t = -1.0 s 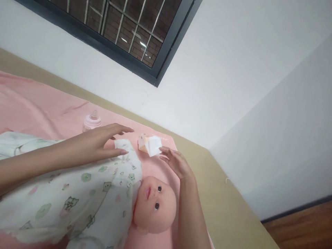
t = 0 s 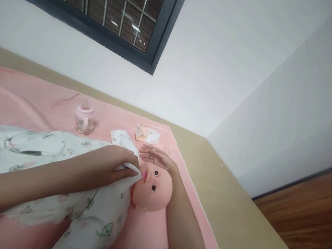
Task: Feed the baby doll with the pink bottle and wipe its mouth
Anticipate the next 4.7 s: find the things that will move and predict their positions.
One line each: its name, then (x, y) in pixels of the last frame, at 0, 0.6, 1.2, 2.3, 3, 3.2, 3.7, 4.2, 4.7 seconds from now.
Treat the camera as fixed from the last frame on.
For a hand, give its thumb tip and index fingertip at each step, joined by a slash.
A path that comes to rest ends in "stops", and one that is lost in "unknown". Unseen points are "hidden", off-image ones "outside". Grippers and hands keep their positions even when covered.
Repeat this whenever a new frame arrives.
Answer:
white wipe: (132, 172) (134, 173) (136, 169) (138, 173) (140, 176) (139, 176) (140, 173) (133, 175) (133, 171)
left hand: (132, 171)/(131, 181) (131, 172)/(135, 176) (133, 164)/(135, 172) (128, 167)/(144, 178) (135, 169)/(146, 176) (132, 167)/(145, 176) (134, 166)/(146, 176) (131, 173)/(138, 185) (128, 168)/(138, 179)

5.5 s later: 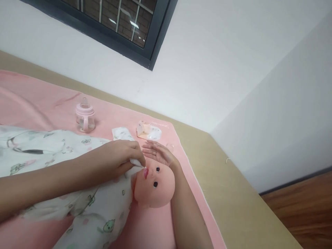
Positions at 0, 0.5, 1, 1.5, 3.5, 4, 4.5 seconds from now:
white wipe: (136, 165) (139, 174) (139, 173) (133, 149) (148, 126) stops
left hand: (127, 159)/(142, 170) (131, 163)/(147, 178) (132, 162)/(146, 174) (139, 143)/(143, 135) (83, 112)/(82, 94) (86, 117)/(88, 109) (88, 110)/(91, 104)
right hand: (153, 146)/(148, 142) (153, 145)/(148, 142) (153, 146)/(148, 142) (156, 144)/(151, 143) (169, 143)/(168, 137) (169, 147)/(177, 141) (165, 142)/(173, 137)

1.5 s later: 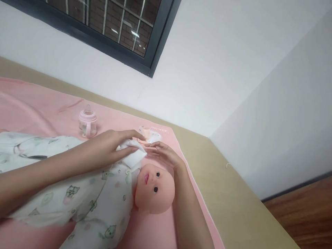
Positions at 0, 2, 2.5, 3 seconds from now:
white wipe: (133, 154) (148, 131) stops
left hand: (140, 148)/(144, 140) (86, 118)/(86, 101) (89, 123)/(91, 115) (91, 116)/(94, 110)
right hand: (156, 149)/(151, 148) (169, 147)/(168, 142) (168, 151)/(176, 145) (165, 147)/(172, 142)

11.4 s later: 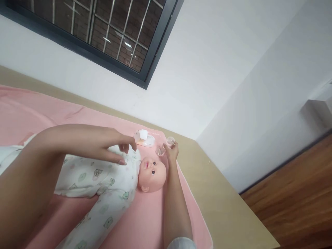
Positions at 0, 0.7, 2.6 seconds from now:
pink baby bottle: hidden (146, 129) (99, 128)
clear bottle cap: (171, 142) (157, 121) (107, 124)
left hand: (124, 160)/(131, 148) (144, 136)/(147, 119) (97, 129)/(92, 123)
right hand: (165, 144)/(171, 141) (144, 129)/(155, 120) (159, 152)/(167, 149)

